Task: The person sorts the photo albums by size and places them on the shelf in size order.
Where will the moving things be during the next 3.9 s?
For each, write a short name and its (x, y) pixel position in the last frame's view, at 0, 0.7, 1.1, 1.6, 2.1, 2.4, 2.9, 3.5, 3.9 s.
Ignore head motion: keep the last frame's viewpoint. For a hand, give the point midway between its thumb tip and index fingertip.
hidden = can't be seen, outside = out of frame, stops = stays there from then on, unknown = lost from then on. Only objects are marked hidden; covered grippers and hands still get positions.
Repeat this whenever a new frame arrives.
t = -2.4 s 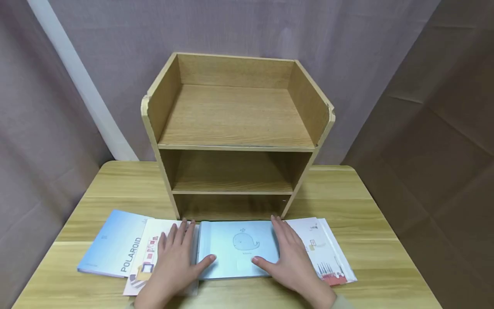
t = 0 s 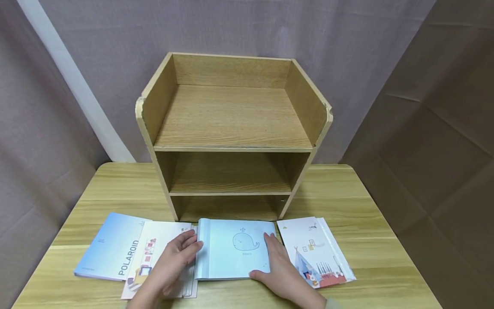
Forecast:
light blue whale photo album: (237, 249) (237, 250) (232, 251) (226, 248) (223, 244) (223, 243) (225, 237) (222, 225) (228, 220)
left hand: (208, 235) (218, 239) (213, 242) (203, 239) (199, 236) (197, 235) (201, 239) (191, 225) (191, 225)

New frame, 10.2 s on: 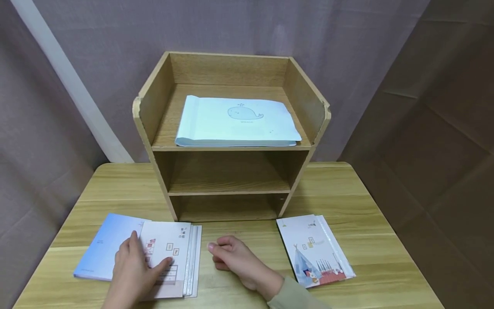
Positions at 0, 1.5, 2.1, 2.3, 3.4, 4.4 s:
white album with armchair and dresser cover: (165, 258) (173, 258) (180, 258) (188, 258) (212, 251) (220, 235)
left hand: (161, 245) (167, 247) (172, 245) (179, 243) (200, 244) (210, 244)
right hand: (222, 242) (213, 250) (218, 248) (219, 252) (237, 236) (247, 221)

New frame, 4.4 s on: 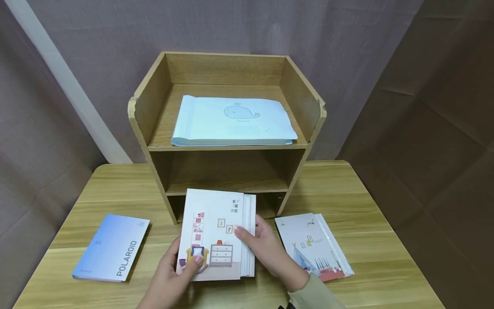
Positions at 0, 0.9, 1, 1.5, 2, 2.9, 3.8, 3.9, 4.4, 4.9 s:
white album with armchair and dresser cover: (218, 234) (205, 219) (205, 218) (202, 212) (200, 204) (195, 190) (196, 186) (196, 185) (197, 178) (197, 174)
left hand: (208, 243) (194, 231) (193, 230) (193, 230) (189, 224) (187, 213) (189, 211) (188, 211) (189, 204) (187, 203)
right hand: (245, 220) (234, 241) (233, 243) (233, 241) (231, 231) (225, 217) (227, 217) (226, 215) (226, 206) (226, 203)

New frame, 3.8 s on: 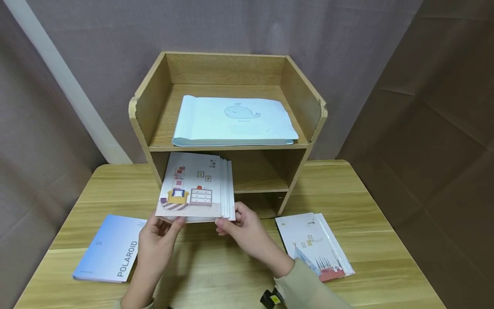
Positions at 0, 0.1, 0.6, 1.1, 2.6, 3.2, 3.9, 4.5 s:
white album with armchair and dresser cover: (197, 186) (197, 186) (197, 178) (198, 174) (199, 166) stops
left hand: (190, 211) (189, 211) (190, 205) (188, 203) (187, 196) (209, 210) (247, 229) (275, 238)
right hand: (228, 217) (227, 215) (227, 206) (227, 203) (232, 201) (266, 215) (305, 223) (323, 222)

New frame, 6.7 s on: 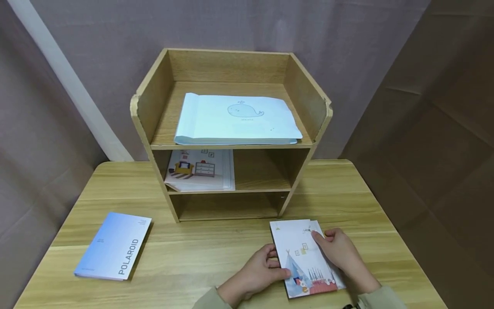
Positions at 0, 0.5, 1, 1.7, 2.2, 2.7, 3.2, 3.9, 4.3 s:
white album with tent cover: (307, 257) (302, 256) (285, 245) (264, 227) (256, 217) (252, 202) (257, 194) (257, 192) (259, 186)
left hand: (295, 259) (288, 256) (272, 246) (260, 233) (249, 221) (247, 208) (253, 209) (252, 212) (250, 205)
right hand: (327, 234) (319, 228) (308, 219) (293, 202) (283, 210) (283, 227) (284, 220) (285, 218) (288, 212)

